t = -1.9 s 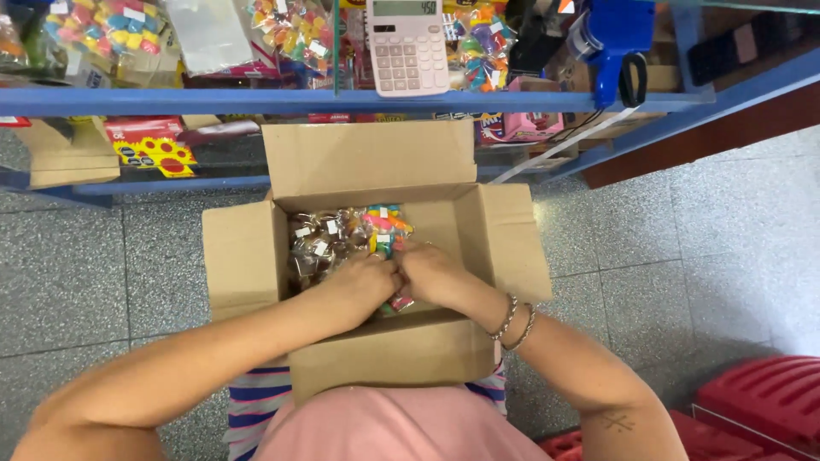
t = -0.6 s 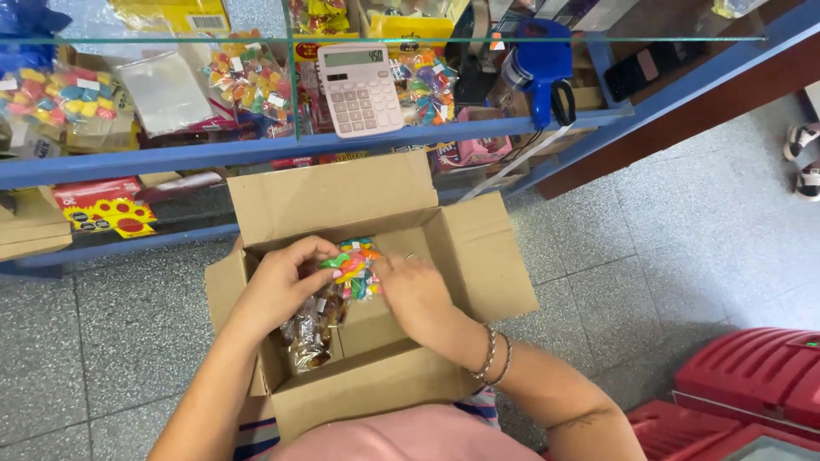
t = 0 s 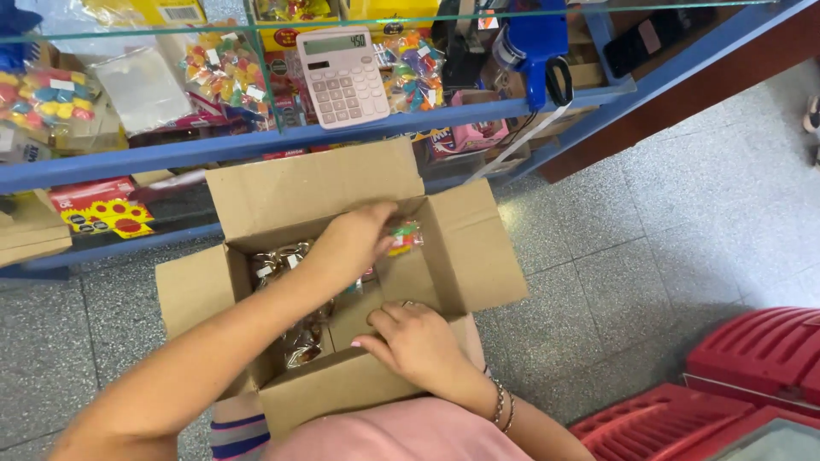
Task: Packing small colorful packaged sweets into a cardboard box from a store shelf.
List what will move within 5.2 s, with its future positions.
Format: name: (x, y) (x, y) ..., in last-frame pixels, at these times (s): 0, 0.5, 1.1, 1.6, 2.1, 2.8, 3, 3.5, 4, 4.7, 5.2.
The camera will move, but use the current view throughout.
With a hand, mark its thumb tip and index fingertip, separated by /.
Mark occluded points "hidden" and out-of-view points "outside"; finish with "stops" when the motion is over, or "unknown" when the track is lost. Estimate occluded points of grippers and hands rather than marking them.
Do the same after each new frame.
small packet of colorful gummies: (359, 282) (359, 282) (359, 282) (359, 284) (359, 285) (411, 258) (413, 236) (402, 235) stops
small packet of colorful gummies: hidden hidden hidden hidden (374, 273) (374, 273) (375, 274) (380, 276) (408, 275) (429, 278) (402, 280)
left hand: (381, 244)/(394, 219) (363, 257)/(391, 247) (389, 257)/(391, 246) (408, 279)/(407, 276) (355, 267)/(374, 259) (402, 249)/(398, 245) (399, 246)/(396, 235) (376, 261)/(385, 255) (392, 274)/(399, 259) (406, 296)/(419, 291) (299, 313)/(302, 310)
right hand: (354, 343)/(380, 330) (363, 339)/(386, 336) (365, 337)/(386, 336) (369, 335)/(392, 337) (369, 336)/(389, 337) (370, 335)/(391, 337) (371, 335)/(394, 337) (372, 337)/(393, 339) (372, 339)/(393, 339) (373, 340)/(391, 339) (369, 344)/(385, 345)

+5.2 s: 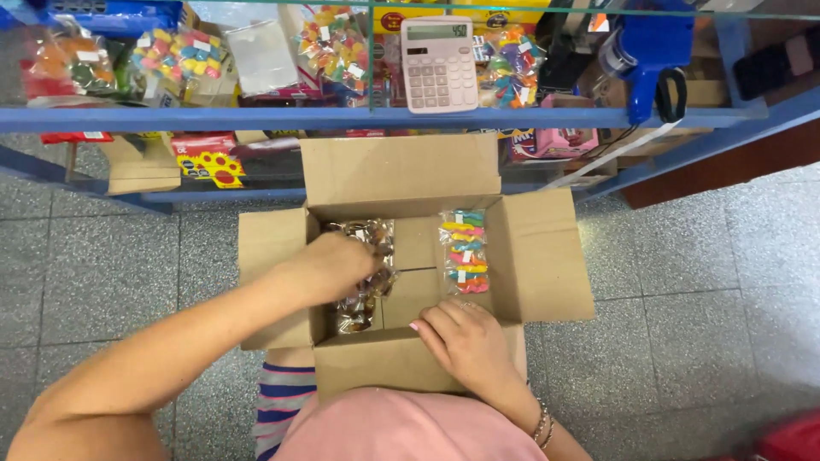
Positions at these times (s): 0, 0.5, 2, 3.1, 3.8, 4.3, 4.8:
clear packet of brown sweets: (378, 269) (388, 245) (414, 240) stops
clear packet of brown sweets: (355, 314) (355, 314) (355, 314) (355, 314) (355, 314) (355, 315) (398, 238)
left hand: (354, 280)/(358, 277) (382, 245)/(381, 242) (381, 279)/(383, 286) (350, 242)/(357, 234) (361, 245)/(366, 247) (368, 296)/(373, 295) (396, 246)/(403, 237)
right hand: (415, 322)/(429, 326) (438, 289)/(440, 275) (441, 295)/(442, 292) stops

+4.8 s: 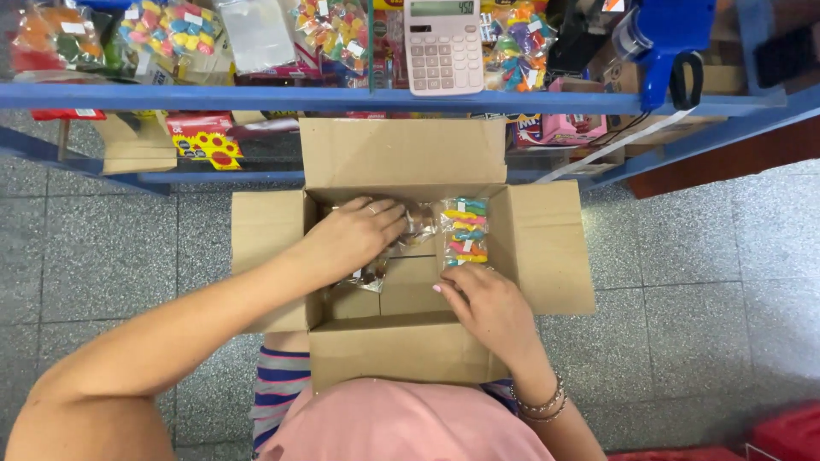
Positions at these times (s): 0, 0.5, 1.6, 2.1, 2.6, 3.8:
clear packet of brown sweets: (366, 274) (363, 294) (311, 292) stops
left hand: (391, 234)/(399, 226) (363, 268)/(365, 272) (373, 203)/(374, 207) (382, 206)/(384, 209) (385, 227)/(388, 229) (344, 233)/(361, 214)

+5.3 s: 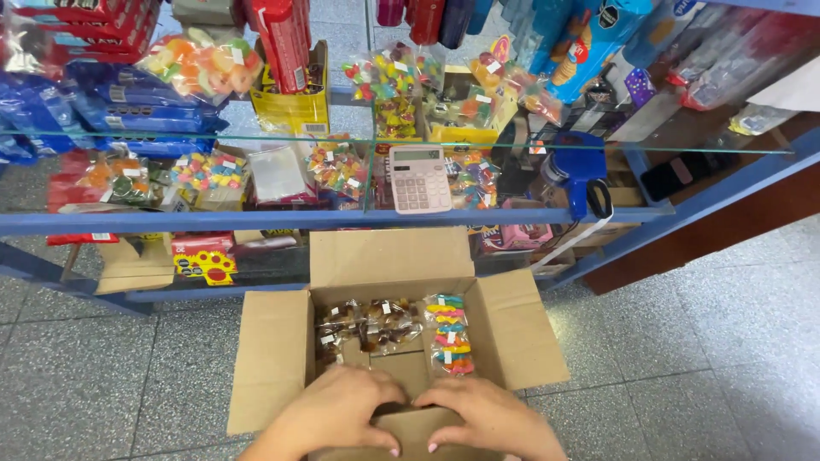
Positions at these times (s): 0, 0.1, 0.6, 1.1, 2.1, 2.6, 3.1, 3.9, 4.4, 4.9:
bunch of multicolored candy packets: (471, 178) (471, 178) (468, 176) (468, 181) (468, 333) (510, 334) (507, 335) (478, 345) (484, 343) (483, 341)
small packet of mixed bright candies: hidden hidden hidden hidden (417, 312) (422, 333) (457, 390) (461, 377) stops
small packet of mixed bright candies: hidden hidden hidden hidden hidden hidden hidden hidden (420, 329) (423, 384)
left hand: (403, 455)/(403, 408) (396, 451)/(403, 414) (387, 448)/(404, 409) (374, 436)/(382, 407) (420, 325)/(414, 307) (420, 345)/(424, 326) (465, 375)/(462, 352) (466, 345)/(467, 317) (408, 331)/(421, 309) (412, 385)/(415, 367)
right hand: (426, 443)/(419, 403) (428, 422)/(425, 392) (465, 186)/(459, 158) (461, 177)/(464, 158) (469, 295)/(454, 296) (519, 305)/(501, 301) (516, 306)/(498, 303) (478, 308)/(466, 308) (487, 307)/(472, 314) (493, 306)/(477, 313)

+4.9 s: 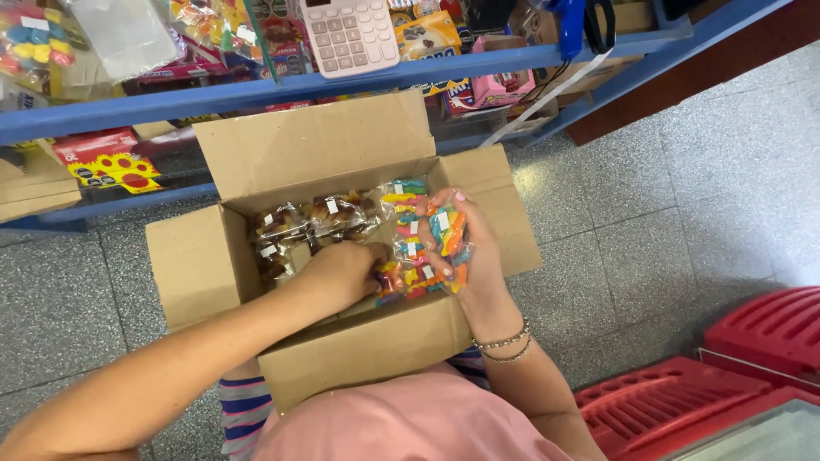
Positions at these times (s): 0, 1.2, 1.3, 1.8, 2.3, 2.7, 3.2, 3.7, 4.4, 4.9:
bunch of multicolored candy packets: (447, 241) (469, 212) (466, 209) (434, 209) (480, 222) (428, 226) (421, 264) (393, 267) stops
left hand: (376, 284)/(379, 264) (377, 266)/(384, 254) (375, 256)/(385, 247) (403, 212)/(405, 199) (376, 252)/(381, 251) (414, 238)/(421, 202) (396, 277)/(404, 277) (394, 254)/(424, 245) (362, 195)/(381, 190) (267, 255)/(291, 244)
right hand: (458, 194)/(438, 205) (505, 196)/(483, 189) (490, 197)/(475, 187) (439, 213)/(446, 198) (467, 208)/(470, 191) (430, 247)/(433, 179) (473, 231)/(463, 213) (443, 242)/(433, 224) (454, 25)/(429, 3) (431, 45)/(423, 33)

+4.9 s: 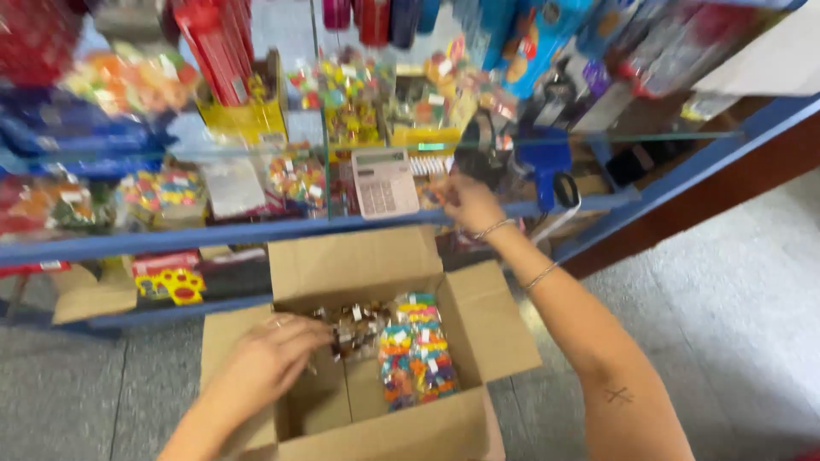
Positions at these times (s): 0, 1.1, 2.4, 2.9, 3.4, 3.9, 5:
packets of orange and green gummies: (54, 207) (54, 207) (54, 207) (54, 207) (89, 205) (54, 206) (261, 274)
left hand: (310, 350)/(331, 343) (320, 324)/(328, 309) (378, 304)/(384, 292) (130, 192)/(146, 188) (107, 188)/(64, 197) (52, 183)/(41, 188) (272, 289)/(261, 246)
right hand: (443, 204)/(438, 196) (415, 367)/(408, 357) (411, 372)/(411, 365) (418, 368)/(420, 363) (413, 356)/(423, 360) (410, 368)/(410, 361) (392, 348)/(384, 302)

